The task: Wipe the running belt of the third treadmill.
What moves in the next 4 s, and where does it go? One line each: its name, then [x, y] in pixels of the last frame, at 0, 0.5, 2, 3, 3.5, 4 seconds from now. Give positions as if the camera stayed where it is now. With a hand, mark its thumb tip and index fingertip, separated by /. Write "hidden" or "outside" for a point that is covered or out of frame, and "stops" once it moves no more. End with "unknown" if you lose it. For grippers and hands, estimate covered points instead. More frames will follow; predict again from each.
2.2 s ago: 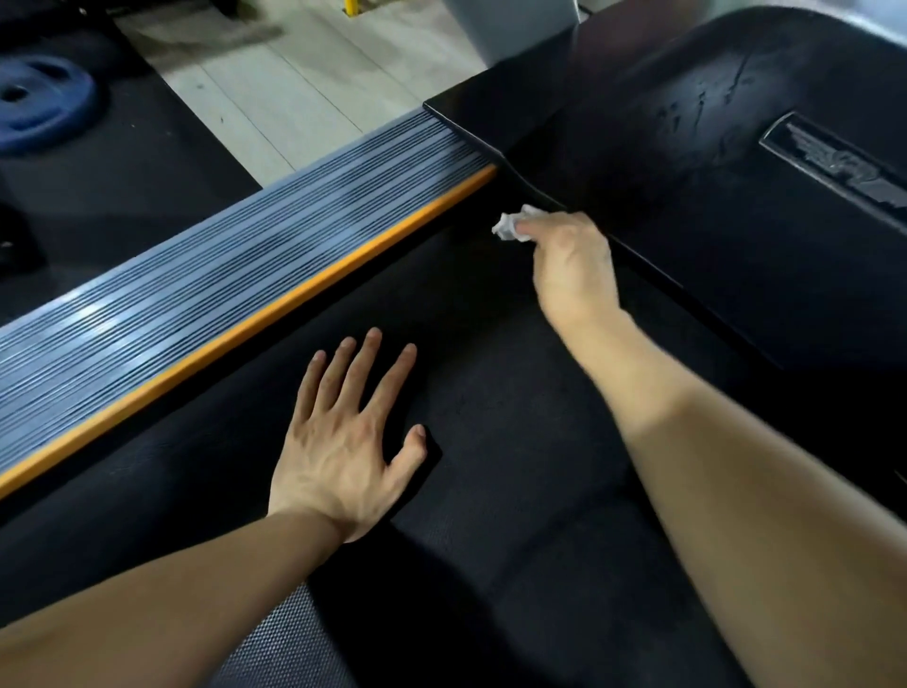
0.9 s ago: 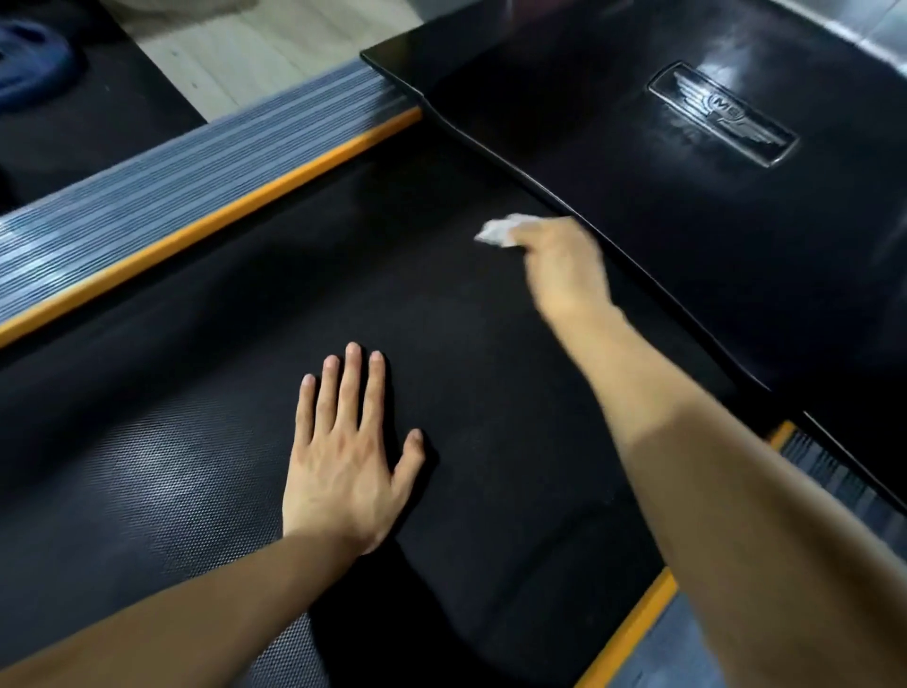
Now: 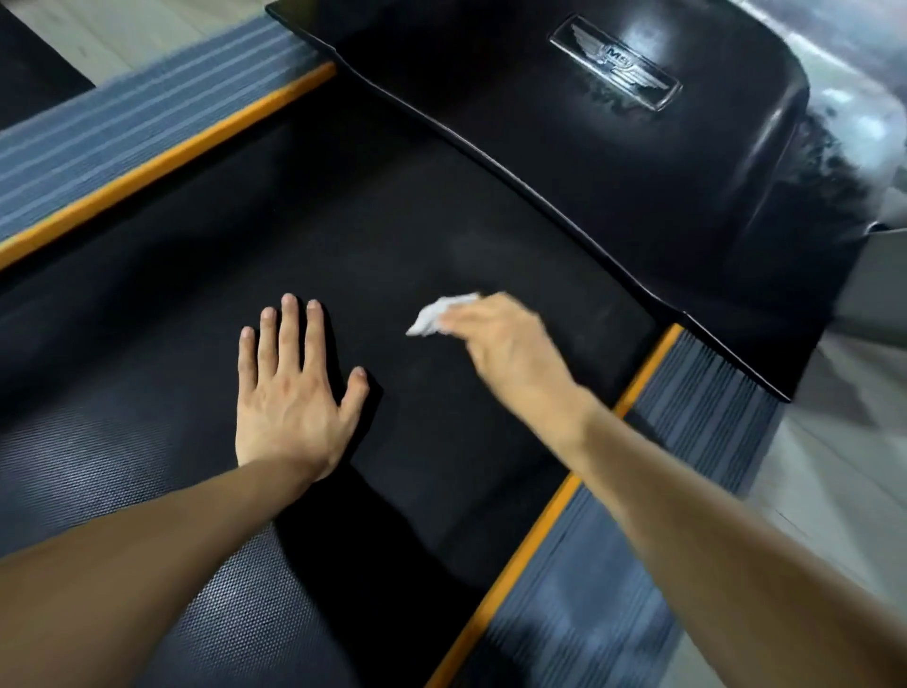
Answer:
crumpled white wipe: [439, 314] [564, 297] [567, 358] [211, 182] [177, 207] [150, 235]
left hand: [356, 367]/[305, 307] [354, 364]/[304, 305] [356, 363]/[304, 304] [130, 376]/[115, 310] [136, 377]/[120, 310] [138, 379]/[123, 313]
right hand: [464, 334]/[423, 337] [579, 314]/[557, 300] [600, 386]/[589, 354] [244, 176]/[213, 179] [190, 199]/[182, 200] [156, 260]/[157, 266]

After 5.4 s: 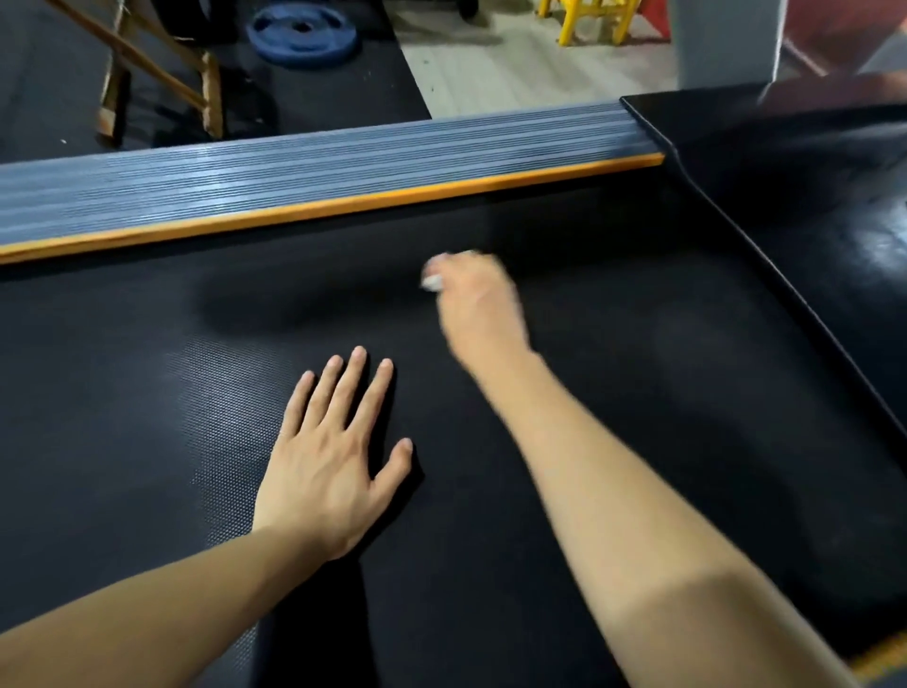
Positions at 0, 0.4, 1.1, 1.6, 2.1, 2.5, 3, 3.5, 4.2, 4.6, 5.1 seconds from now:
crumpled white wipe: [432, 279] [537, 270] [602, 293] [632, 305] [542, 346] [675, 266] [505, 372] [534, 397] [688, 452] [747, 490] [741, 560]
left hand: [402, 439]/[381, 364] [403, 440]/[381, 365] [404, 438]/[382, 362] [405, 437]/[383, 362] [405, 437]/[381, 364] [403, 439]/[381, 362] [406, 439]/[383, 363] [405, 438]/[381, 363] [405, 443]/[379, 365] [407, 442]/[380, 365] [457, 615]/[425, 497]
right hand: [450, 285]/[435, 286] [542, 292]/[528, 293] [607, 317]/[594, 330] [636, 334]/[620, 338] [526, 386]/[537, 393] [700, 303]/[685, 294] [513, 410]/[489, 391] [533, 440]/[512, 426] [697, 491]/[690, 493] [776, 518]/[734, 506] [766, 578]/[732, 546]

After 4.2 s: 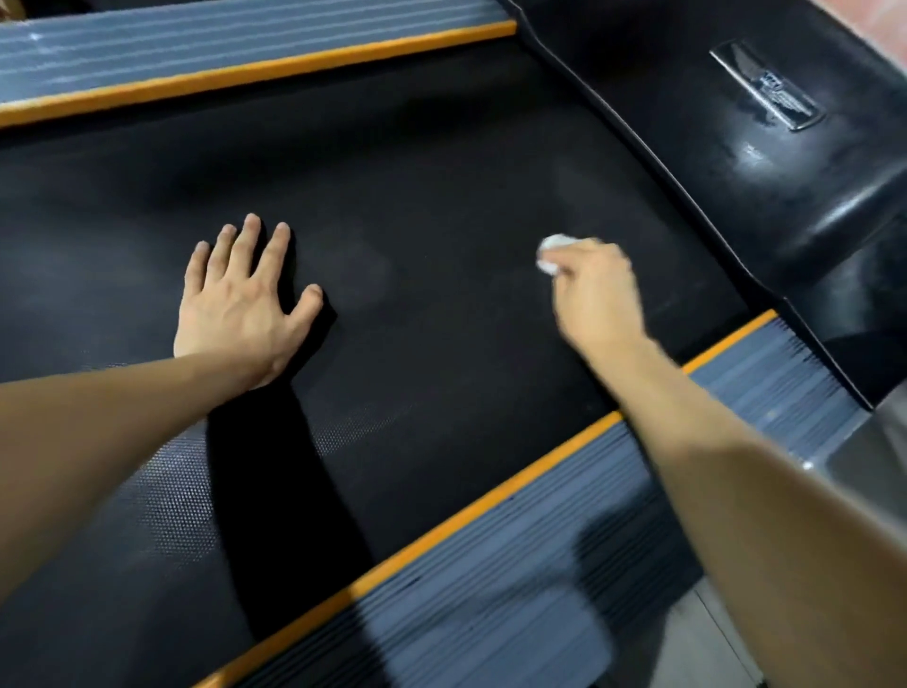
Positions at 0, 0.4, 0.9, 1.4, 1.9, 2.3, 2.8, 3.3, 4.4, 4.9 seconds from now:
crumpled white wipe: [553, 251] [600, 276] [599, 323] [539, 288] [447, 344] [578, 359] [522, 383] [456, 411] [249, 115] [243, 123]
left hand: [314, 285]/[275, 226] [315, 284]/[275, 225] [383, 400]/[340, 324] [386, 397]/[341, 322] [385, 397]/[341, 322] [384, 397]/[341, 323] [382, 398]/[339, 324] [318, 419]/[312, 346] [115, 302]/[100, 239] [119, 301]/[98, 235]
right hand: [562, 279]/[560, 286] [621, 290]/[594, 293] [616, 328]/[593, 316] [551, 292]/[525, 284] [477, 358]/[452, 369] [604, 370]/[574, 354] [645, 361]/[632, 332] [469, 424]/[448, 400] [266, 113]/[264, 122] [238, 126]/[254, 140]

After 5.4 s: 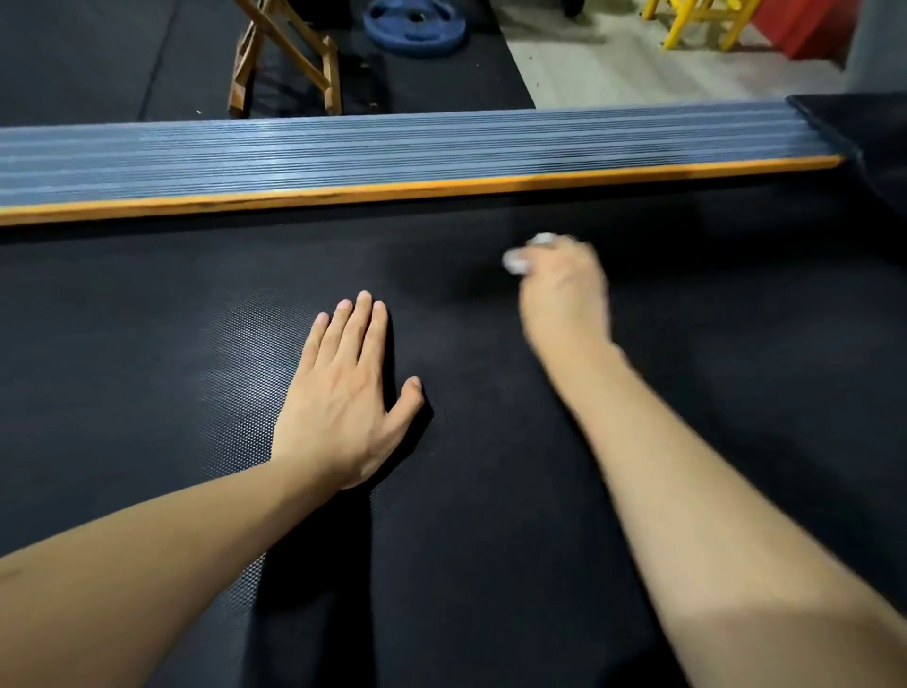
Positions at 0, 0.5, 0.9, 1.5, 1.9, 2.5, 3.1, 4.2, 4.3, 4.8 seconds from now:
crumpled white wipe: [524, 255] [631, 272] [636, 274] [564, 315] [444, 403] [672, 397] [623, 475] outside [593, 629] outside
left hand: [414, 375]/[376, 305] [414, 376]/[375, 305] [418, 408]/[364, 337] [451, 584]/[408, 480] [430, 574]/[357, 479] [419, 576]/[359, 485] [396, 577]/[360, 491] [381, 599]/[363, 510] [374, 638]/[359, 537] outside/[343, 597]
right hand: [528, 268]/[518, 278] [647, 298]/[623, 280] [657, 293]/[635, 281] [582, 343]/[568, 343] [473, 431]/[454, 420] [703, 434]/[672, 426] [641, 519]/[627, 524] outside [649, 649]/[620, 653] outside

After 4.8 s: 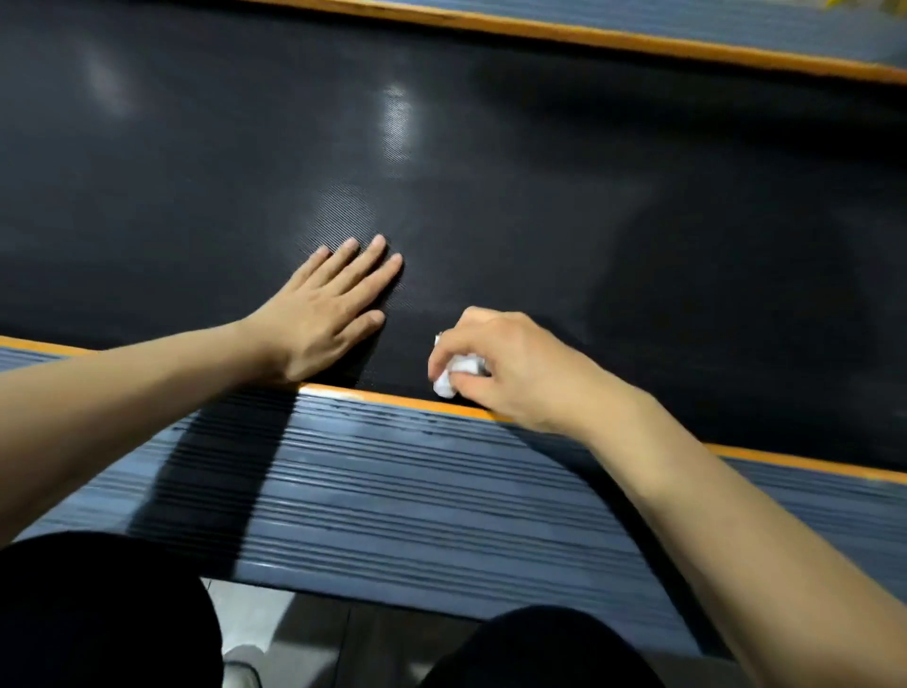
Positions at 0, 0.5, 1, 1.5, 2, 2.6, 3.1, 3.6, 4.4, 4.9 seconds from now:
crumpled white wipe: [458, 372] [563, 367] [417, 180] [428, 126] [431, 123] [378, 154] [412, 143] [422, 156] [307, 284] [333, 167]
left hand: [378, 312]/[394, 256] [375, 308]/[392, 252] [341, 229]/[337, 188] [347, 228]/[320, 178] [365, 233]/[332, 181] [415, 246]/[330, 174] [407, 316]/[310, 218] [378, 339]/[277, 253] [352, 373]/[236, 290] [344, 368]/[231, 289]
right hand: [454, 376]/[436, 382] [560, 375]/[541, 377] [425, 174]/[413, 177] [435, 134]/[426, 126] [435, 125]/[418, 119] [408, 139]/[388, 146] [443, 150]/[431, 136] [446, 165]/[433, 146] [341, 270]/[315, 281] [364, 166]/[342, 160]

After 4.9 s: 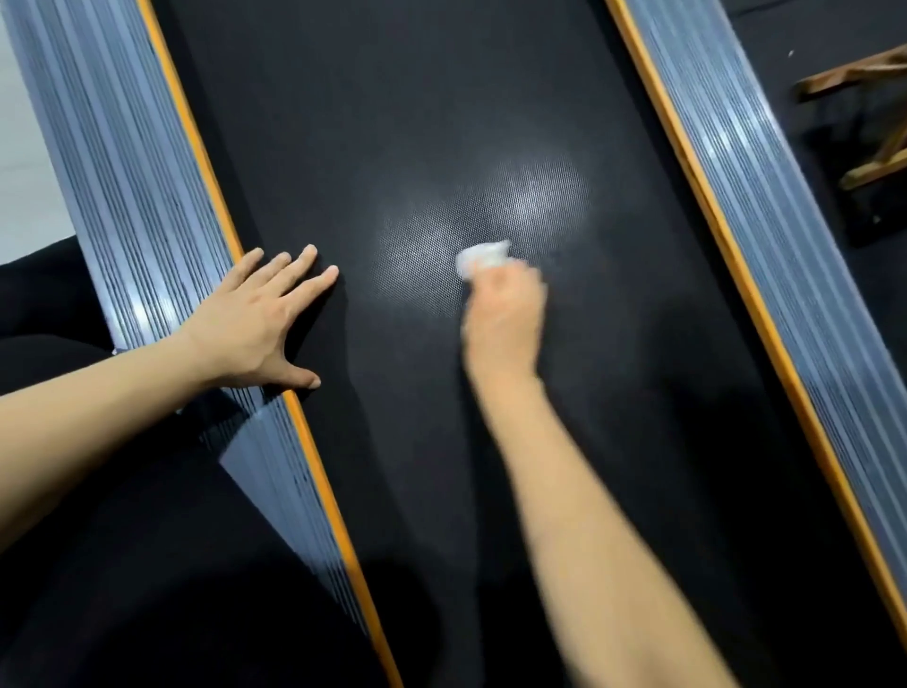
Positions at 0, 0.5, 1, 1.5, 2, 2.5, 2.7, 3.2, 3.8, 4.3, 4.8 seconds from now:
crumpled white wipe: [482, 258] [645, 211] [361, 278] [333, 288] [605, 167] [514, 159] [448, 168] [598, 140] [536, 102] [574, 116] [467, 171]
left hand: [322, 382]/[331, 262] [294, 338]/[325, 265] [280, 304]/[285, 243] [279, 302]/[296, 245] [285, 312]/[315, 260] [246, 258]/[251, 243] [241, 251]/[255, 237] [285, 272]/[296, 246] [310, 337]/[339, 319] [309, 336]/[344, 311] [314, 339]/[354, 299]
right hand: [499, 282]/[495, 260] [670, 234]/[662, 229] [397, 292]/[380, 293] [372, 311]/[360, 291] [612, 189]/[599, 184] [539, 185]/[529, 177] [463, 198]/[460, 177] [617, 167]/[606, 159] [554, 127]/[539, 121] [587, 140]/[574, 132] [479, 186]/[465, 180]

